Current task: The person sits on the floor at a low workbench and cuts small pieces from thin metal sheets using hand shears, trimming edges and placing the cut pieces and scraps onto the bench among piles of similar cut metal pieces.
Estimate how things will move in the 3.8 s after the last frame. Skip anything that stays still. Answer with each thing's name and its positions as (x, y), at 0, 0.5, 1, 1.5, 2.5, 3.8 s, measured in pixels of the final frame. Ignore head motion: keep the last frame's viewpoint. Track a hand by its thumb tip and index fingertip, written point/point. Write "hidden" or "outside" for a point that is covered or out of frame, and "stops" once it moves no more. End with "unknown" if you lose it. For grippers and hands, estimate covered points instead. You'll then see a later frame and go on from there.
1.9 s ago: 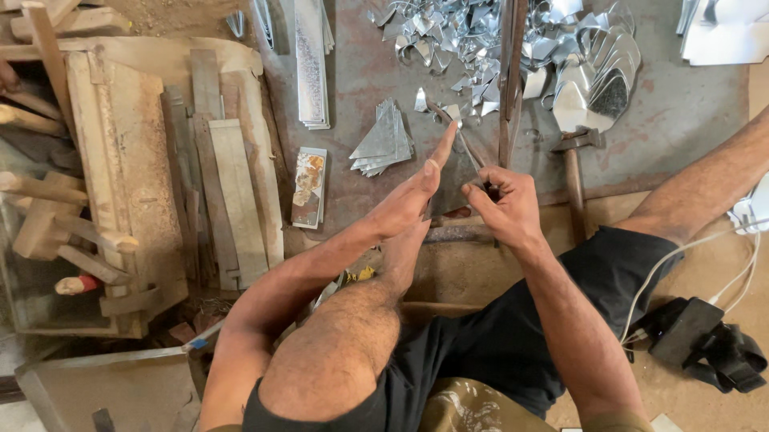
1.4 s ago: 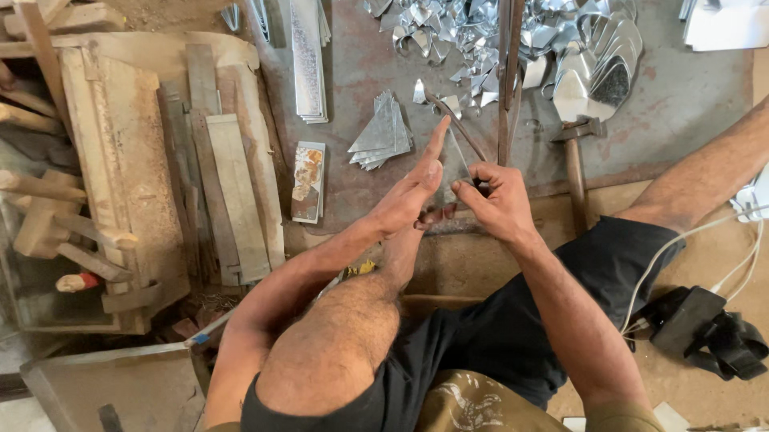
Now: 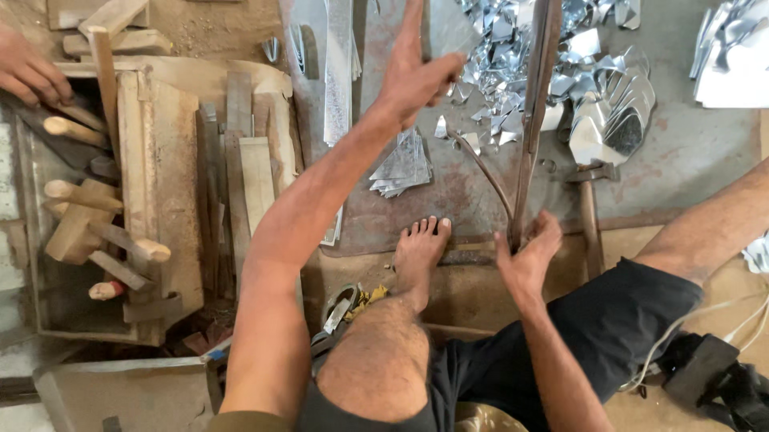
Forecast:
large rusty metal shears: (532, 118) (537, 128) stops
thin triangular metal sheet: (447, 29) (519, 56) (525, 69) (527, 67) (528, 62) (500, 252)
left hand: (459, 62)/outside (522, 89)/(507, 15) (526, 99)/(522, 29) (532, 95)/(531, 26) (532, 92)/(529, 17) (475, 254)/(545, 234)
right hand: (498, 233)/(543, 211) (484, 296)/(495, 298) (488, 296)/(495, 297) (493, 288)/(492, 287) (505, 261)/(514, 247) (508, 252)/(513, 247)

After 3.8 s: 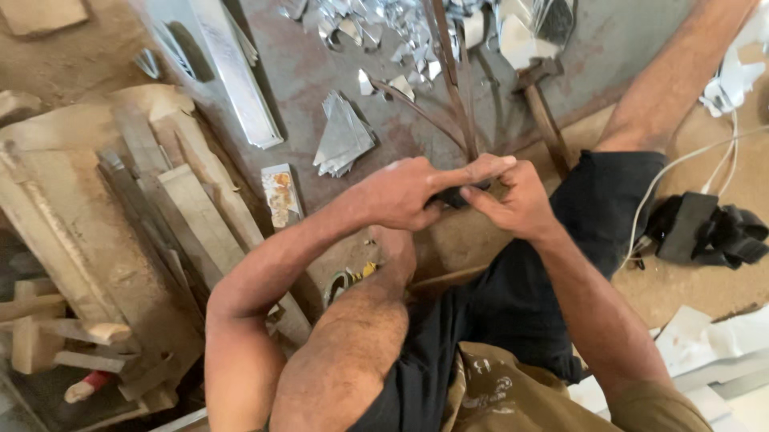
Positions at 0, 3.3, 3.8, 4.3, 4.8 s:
large rusty metal shears: (447, 54) (460, 77) (462, 68) (453, 44) (448, 63)
thin triangular metal sheet: (459, 193) hidden hidden hidden (328, 110)
right hand: (467, 189)/(471, 182) (464, 217)/(467, 203) (469, 191)/(474, 174) (457, 229)/(473, 204) (368, 158)/(360, 147)

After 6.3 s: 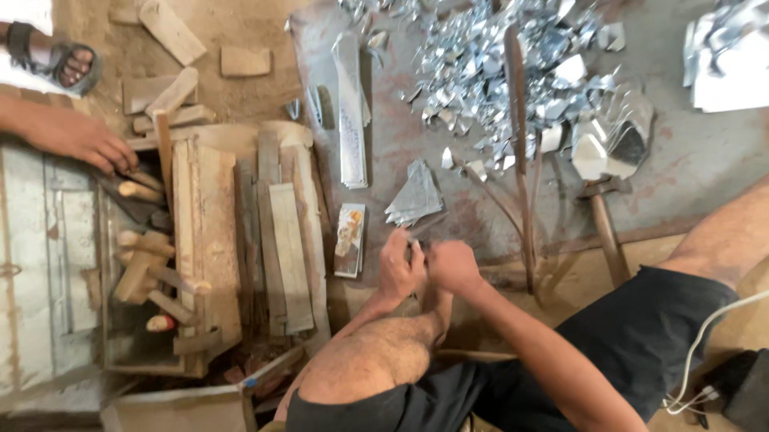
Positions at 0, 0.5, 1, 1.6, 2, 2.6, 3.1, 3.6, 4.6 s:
thin triangular metal sheet: (425, 226) (405, 219) (435, 244) (448, 219) (458, 201) (436, 204) (437, 201) (440, 194) (461, 231)
left hand: (416, 244)/(412, 233) (393, 233)/(389, 227) (422, 257)/(421, 241) (437, 234)/(441, 218) (434, 217)/(446, 186) (447, 218)/(425, 173) (448, 210)/(426, 177) (425, 229)/(397, 201) (452, 219)/(455, 210)
right hand: (424, 256)/(432, 259) (425, 239)/(421, 247) (444, 258)/(444, 258) (447, 243)/(453, 242) (464, 224)/(471, 229) (441, 211)/(447, 211) (442, 209)/(450, 206) (442, 208)/(449, 209) (472, 233)/(470, 229)

